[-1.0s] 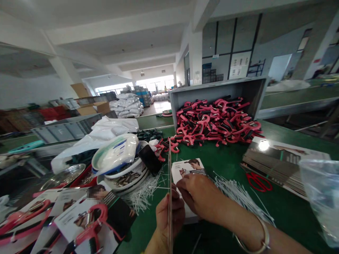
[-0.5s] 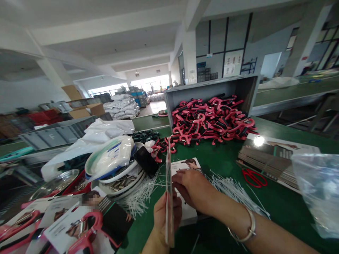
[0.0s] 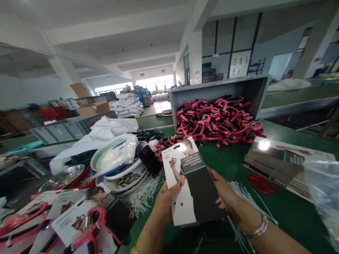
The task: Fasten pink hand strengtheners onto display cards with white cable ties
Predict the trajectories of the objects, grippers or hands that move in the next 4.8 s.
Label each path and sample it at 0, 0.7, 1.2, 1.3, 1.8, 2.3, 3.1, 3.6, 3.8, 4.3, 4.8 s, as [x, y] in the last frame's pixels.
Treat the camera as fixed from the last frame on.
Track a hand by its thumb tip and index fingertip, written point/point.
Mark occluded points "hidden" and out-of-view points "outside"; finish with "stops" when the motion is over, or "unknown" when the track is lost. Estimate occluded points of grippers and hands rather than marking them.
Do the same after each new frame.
printed display card: [192, 182] [188, 181] [192, 182] [192, 183] [192, 183] [191, 185] [187, 179] [188, 187] [185, 187] [192, 169] [191, 169]
white cable tie: [180, 176] [180, 172] [184, 172] [184, 172] [184, 171] [185, 171] [185, 160] [178, 167] [179, 166] [187, 156] [186, 155]
white cable tie: hidden hidden hidden hidden [223, 175] [212, 178] [204, 182] [196, 195] [189, 199] [198, 180] [198, 178]
left hand: [182, 184]/[181, 178] [183, 178]/[178, 166] unknown

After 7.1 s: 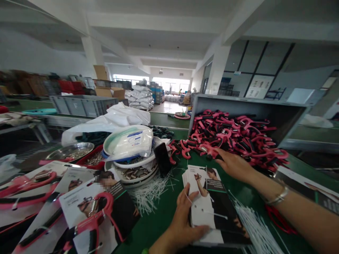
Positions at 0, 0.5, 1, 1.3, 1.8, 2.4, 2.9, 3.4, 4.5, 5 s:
printed display card: [211, 200] [211, 205] [212, 206] stops
white cable tie: [202, 187] [202, 187] [202, 187] [201, 188] [209, 182] [208, 185] [209, 186] [207, 186] [206, 189] [209, 192]
pink hand strengthener: [210, 150] [205, 180] [208, 196] [208, 196] [209, 196] [208, 198] [209, 199] [210, 199] [209, 199] [206, 197]
left hand: [207, 231]/[198, 194] [207, 229]/[189, 185] [202, 218]/[187, 183] [201, 190]/[198, 180] [210, 180]/[211, 182] [207, 183]/[210, 185] [208, 183]/[210, 186] [207, 192]/[214, 185] [206, 195]/[204, 189] [212, 194]/[202, 190]
right hand: [216, 158]/[213, 149] [213, 185]/[205, 175] [221, 203]/[215, 195] [213, 197]/[209, 198] [214, 192]/[210, 195] [212, 190]/[210, 194] [213, 191]/[210, 194] [210, 188]/[209, 193] [210, 188]/[207, 191] [214, 201]/[209, 203]

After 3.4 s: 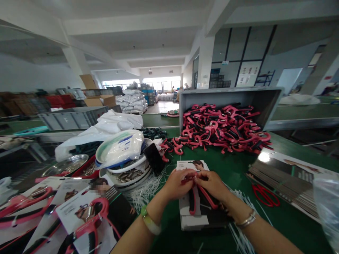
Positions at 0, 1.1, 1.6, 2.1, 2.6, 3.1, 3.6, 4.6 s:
white cable tie: [193, 177] [191, 180] [194, 183] [194, 185] [185, 186] stops
white cable tie: [204, 206] [204, 206] [204, 206] [204, 206] [197, 209] [187, 198] [189, 192] [191, 191]
left hand: [193, 182]/[199, 175] [192, 185]/[191, 180] [198, 183]/[190, 181] [195, 183]/[191, 178] [192, 216]/[193, 200] [179, 199]/[181, 196] [184, 196]/[188, 194] [186, 196]/[190, 192]
right hand: [195, 178]/[195, 183] [195, 178]/[194, 181] [199, 189]/[196, 192] [199, 195]/[198, 199] [209, 216]/[204, 212] [193, 194]/[190, 194] [194, 196]/[189, 181] [189, 196]/[185, 184]

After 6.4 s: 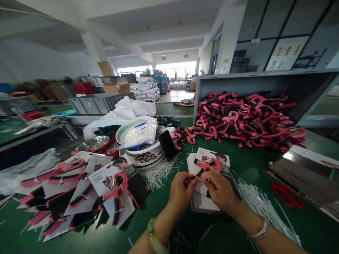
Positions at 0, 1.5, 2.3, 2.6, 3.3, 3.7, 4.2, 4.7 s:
printed display card: [209, 180] [210, 182] [215, 185] [217, 185] [216, 185] [216, 185] [213, 186] [213, 186]
white cable tie: [204, 166] [204, 166] [204, 166] [212, 172] [210, 171] stops
white cable tie: [197, 179] [202, 184] [198, 179] [198, 179] [198, 179] [198, 179] [198, 179] [201, 179]
pink hand strengthener: [208, 171] [209, 173] [210, 176] [213, 177] [213, 176] [213, 176] [210, 177] [210, 176]
red scissors: [285, 194] [285, 194] [278, 191] [276, 189] [244, 198] [237, 194] [240, 196] [230, 184]
left hand: [196, 181]/[193, 179] [200, 177]/[195, 176] [199, 179]/[196, 175] [211, 178]/[210, 178] [210, 175]/[209, 179] [208, 175]/[208, 181] [190, 167]/[186, 161] [199, 178]/[196, 177]
right hand: [205, 180]/[202, 184] [209, 190]/[206, 195] [286, 194]/[279, 192] [277, 194]/[270, 185] [230, 191]/[234, 199] [226, 188]/[230, 196] [231, 206]/[233, 196] [224, 198]/[229, 187]

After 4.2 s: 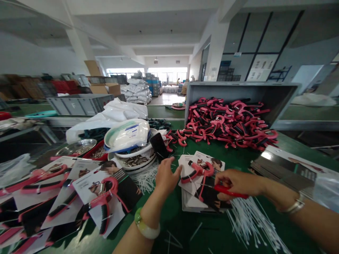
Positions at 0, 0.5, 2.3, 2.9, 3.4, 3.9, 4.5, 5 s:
printed display card: [202, 183] [202, 183] [86, 191] [82, 187] stops
pink hand strengthener: [200, 176] [200, 175] [79, 192] [76, 186] stops
red scissors: [225, 190] [216, 180] [282, 191] stops
white cable tie: hidden hidden hidden [244, 188] [249, 176] [227, 187] [229, 201] [228, 197]
left hand: [181, 167]/[177, 161] [190, 177]/[187, 177] [130, 206]/[131, 196] [170, 191]/[166, 182] [188, 177]/[182, 174] [197, 180]/[187, 170] [198, 176]/[190, 169] [208, 183]/[195, 171]
right hand: [217, 200]/[220, 192] [211, 194]/[216, 183] [247, 199]/[249, 203] [245, 190]/[248, 198] [251, 183]/[250, 187] [222, 182]/[223, 187] [224, 195]/[231, 209] [219, 187]/[224, 198]

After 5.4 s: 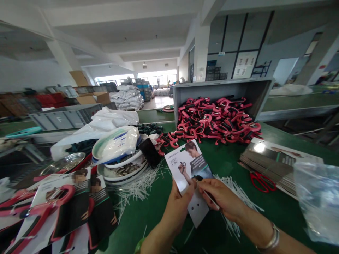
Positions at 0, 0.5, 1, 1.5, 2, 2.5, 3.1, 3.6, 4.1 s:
printed display card: [192, 183] [198, 186] [181, 185] [164, 188] [172, 190] [186, 183] [192, 186] [188, 181] [188, 180]
white cable tie: [207, 193] [192, 181] [180, 174] [170, 181] [167, 179] [176, 175] [184, 174] [179, 166] [181, 164]
white cable tie: hidden hidden hidden hidden hidden hidden hidden [219, 178] [237, 169]
left hand: [195, 184]/[187, 173] [187, 184]/[186, 188] [175, 181]/[179, 180] [169, 181]/[168, 182] [173, 182]/[174, 188] [177, 180]/[176, 185] [185, 179]/[183, 185] [182, 177]/[174, 165] [178, 188]/[174, 175]

